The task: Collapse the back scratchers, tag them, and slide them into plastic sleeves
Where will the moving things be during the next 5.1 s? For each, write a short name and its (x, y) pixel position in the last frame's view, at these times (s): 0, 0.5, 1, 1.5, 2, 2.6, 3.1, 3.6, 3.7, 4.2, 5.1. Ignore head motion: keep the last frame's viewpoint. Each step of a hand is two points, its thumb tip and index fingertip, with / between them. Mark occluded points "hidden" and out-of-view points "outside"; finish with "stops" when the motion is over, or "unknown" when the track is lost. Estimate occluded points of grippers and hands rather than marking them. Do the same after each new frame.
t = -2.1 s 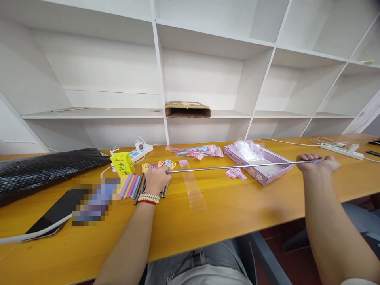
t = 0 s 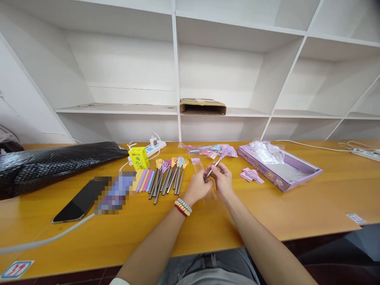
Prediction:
purple telescopic back scratcher: (214, 167) (191, 169) (199, 168) (161, 172) (159, 175) stops
left hand: (210, 180)/(211, 178) (190, 165)/(187, 162) (200, 170)/(201, 173) (166, 169)/(160, 173) (162, 173)/(157, 175) (184, 169)/(183, 170) (206, 183)/(204, 184) (205, 184)/(204, 182) (205, 186)/(204, 183) (205, 187)/(205, 183) (180, 173)/(177, 173)
right hand: (214, 166)/(214, 164) (190, 164)/(190, 166) (197, 164)/(197, 166) (210, 166)/(208, 172) (209, 168)/(209, 175) (209, 170)/(208, 175) (208, 173)/(207, 176) (207, 174)/(205, 178) stops

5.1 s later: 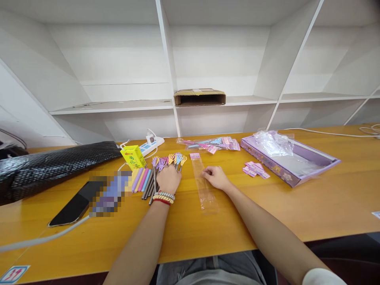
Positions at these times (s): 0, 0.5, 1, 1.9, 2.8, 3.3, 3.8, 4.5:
blue back scratcher: (176, 167) (176, 167) (176, 168) (177, 172) (178, 177) stops
left hand: (177, 171)/(174, 171) (177, 172)/(173, 173) (182, 173)/(178, 174) (175, 169)/(173, 170) (168, 169)/(166, 171) (168, 166)/(167, 168) (171, 167)/(167, 166) (169, 172)/(166, 172)

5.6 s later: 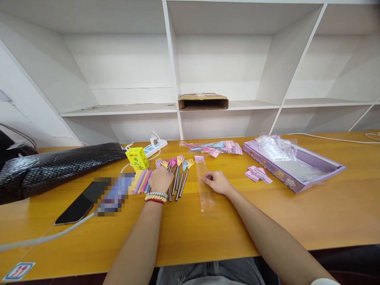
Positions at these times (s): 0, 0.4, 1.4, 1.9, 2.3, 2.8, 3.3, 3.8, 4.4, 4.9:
left hand: (168, 174)/(165, 172) (171, 171)/(164, 168) (177, 172)/(173, 175) (178, 172)/(174, 175) (179, 171)/(175, 174) (177, 172)/(173, 174) (175, 173)/(172, 174) (176, 173)/(173, 175) (177, 173)/(174, 175) (182, 173)/(179, 175)

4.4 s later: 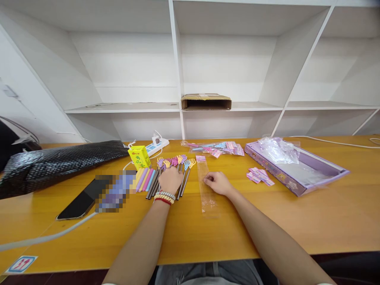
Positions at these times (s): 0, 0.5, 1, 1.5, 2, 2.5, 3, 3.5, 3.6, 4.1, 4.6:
blue back scratcher: (182, 179) (182, 179) (182, 179) (182, 179) (182, 179) (184, 175) (186, 171) (186, 174) stops

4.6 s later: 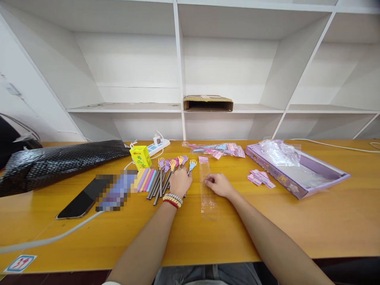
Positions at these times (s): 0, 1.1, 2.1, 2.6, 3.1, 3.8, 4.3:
left hand: (190, 173)/(187, 174) (177, 173)/(175, 173) (176, 173)/(175, 173) (173, 171)/(172, 169) (175, 168)/(174, 167) (176, 168)/(173, 171) (171, 171)/(168, 173)

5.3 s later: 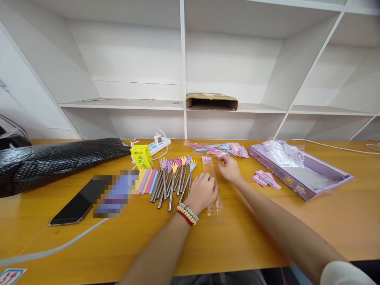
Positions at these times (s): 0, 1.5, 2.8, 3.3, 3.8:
clear plastic sleeve with pink tag: (212, 184) (220, 219) (227, 232) (225, 230) (222, 230)
packaged pink back scratcher: (209, 150) (222, 162) stops
left hand: (216, 186)/(213, 185) (224, 195)/(221, 193) (223, 199)/(219, 182) (223, 190)/(218, 176) (216, 187)/(215, 175)
right hand: (220, 163)/(218, 160) (219, 176)/(218, 174) (216, 183)/(213, 178) (219, 175)/(218, 179) (217, 176)/(222, 179)

